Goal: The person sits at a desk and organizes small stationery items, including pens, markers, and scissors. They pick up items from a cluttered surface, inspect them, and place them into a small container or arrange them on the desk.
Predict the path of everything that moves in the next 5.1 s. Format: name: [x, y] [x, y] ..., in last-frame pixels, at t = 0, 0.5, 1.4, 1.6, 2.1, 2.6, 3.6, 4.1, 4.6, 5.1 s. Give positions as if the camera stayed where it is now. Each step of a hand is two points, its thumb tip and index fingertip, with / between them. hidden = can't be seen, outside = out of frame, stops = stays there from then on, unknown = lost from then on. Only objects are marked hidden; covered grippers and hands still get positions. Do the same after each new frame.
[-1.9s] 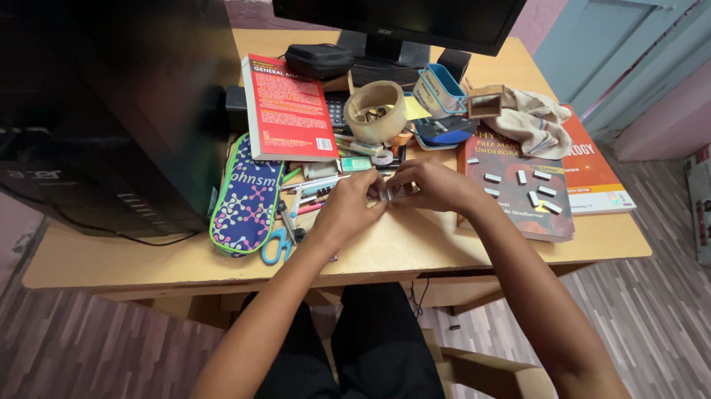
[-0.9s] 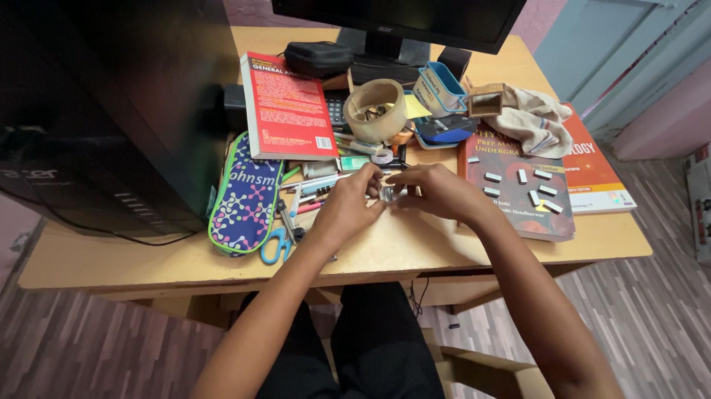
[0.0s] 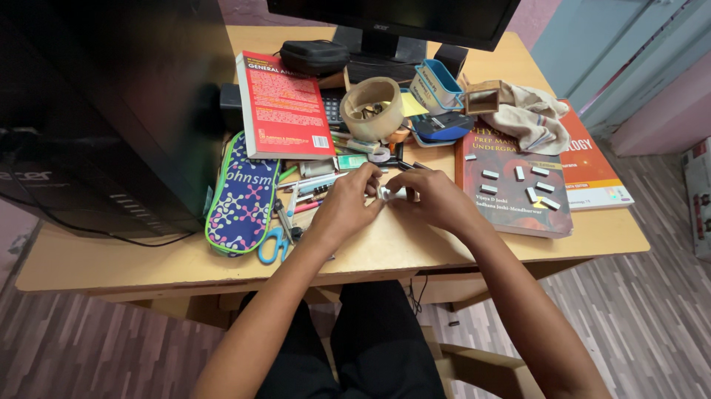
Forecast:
silver staple strip: [489, 188] [491, 189] [495, 191] [495, 193] [489, 192] [488, 191] [392, 192] stops
left hand: [382, 199]/[378, 175] [391, 205]/[387, 174] [485, 194]/[483, 186] [484, 193]/[480, 184] [482, 193]/[480, 186] [478, 195]/[477, 187] [390, 212]/[387, 174] [386, 207]/[382, 168] stops
right hand: [394, 204]/[389, 190] [439, 195]/[437, 176] [506, 199]/[495, 180] [506, 202]/[497, 179] [497, 200]/[493, 186] [494, 202]/[493, 190] [400, 203]/[396, 184] [400, 201]/[395, 189] [399, 201]/[390, 191] [403, 204]/[395, 186]

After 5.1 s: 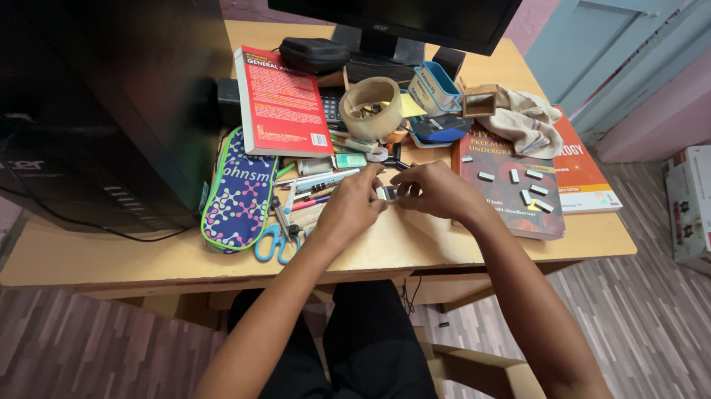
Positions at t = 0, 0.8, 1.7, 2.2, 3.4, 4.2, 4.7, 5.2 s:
silver staple strip: [485, 176] [485, 176] [485, 176] [485, 176] [459, 177] [401, 191] [396, 191] [395, 193]
left hand: [384, 205]/[381, 169] [384, 204]/[380, 173] [385, 206]/[382, 177] [448, 200]/[440, 179] [455, 170]/[455, 167] [389, 182]/[383, 169] [384, 201]/[383, 187] [381, 201]/[382, 186]
right hand: [402, 204]/[394, 186] [396, 189]/[397, 185] [415, 181]/[414, 176] [500, 176]/[500, 164] [470, 189]/[469, 171] [406, 204]/[403, 186] stops

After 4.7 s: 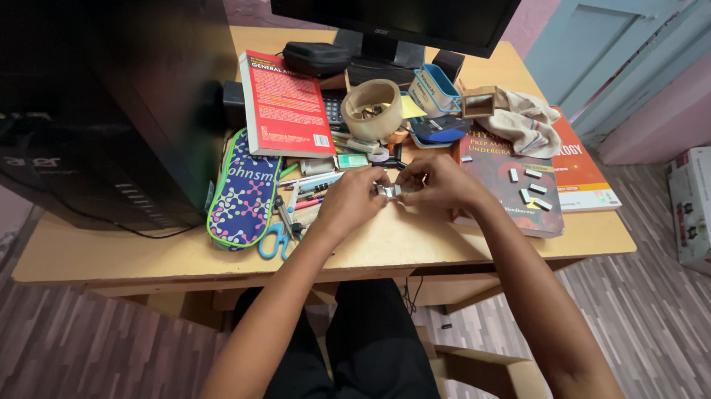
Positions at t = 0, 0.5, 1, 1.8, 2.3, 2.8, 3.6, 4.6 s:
right hand: [404, 201]/[402, 184] [407, 203]/[402, 186] [403, 200]/[402, 184] [404, 192]/[401, 186] [395, 185]/[404, 183] [406, 186]/[408, 179] stops

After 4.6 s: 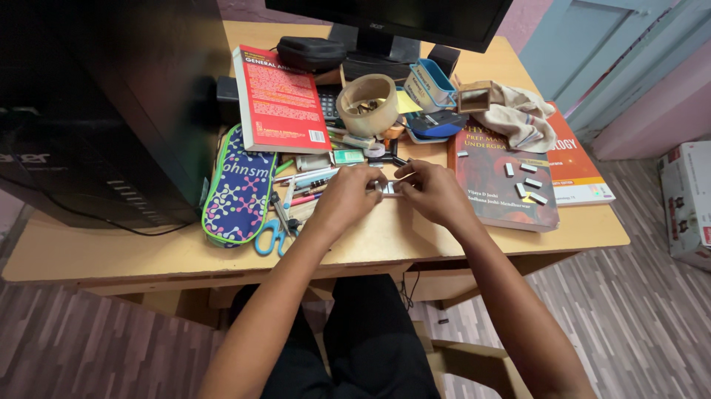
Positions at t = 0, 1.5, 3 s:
silver staple strip: [509, 170] [509, 170] [447, 172]
left hand: [379, 195]/[383, 182] [522, 201]/[514, 184] [452, 165]/[452, 178]
right hand: [401, 186]/[401, 177] [554, 186]/[548, 175] [456, 181]/[464, 163]

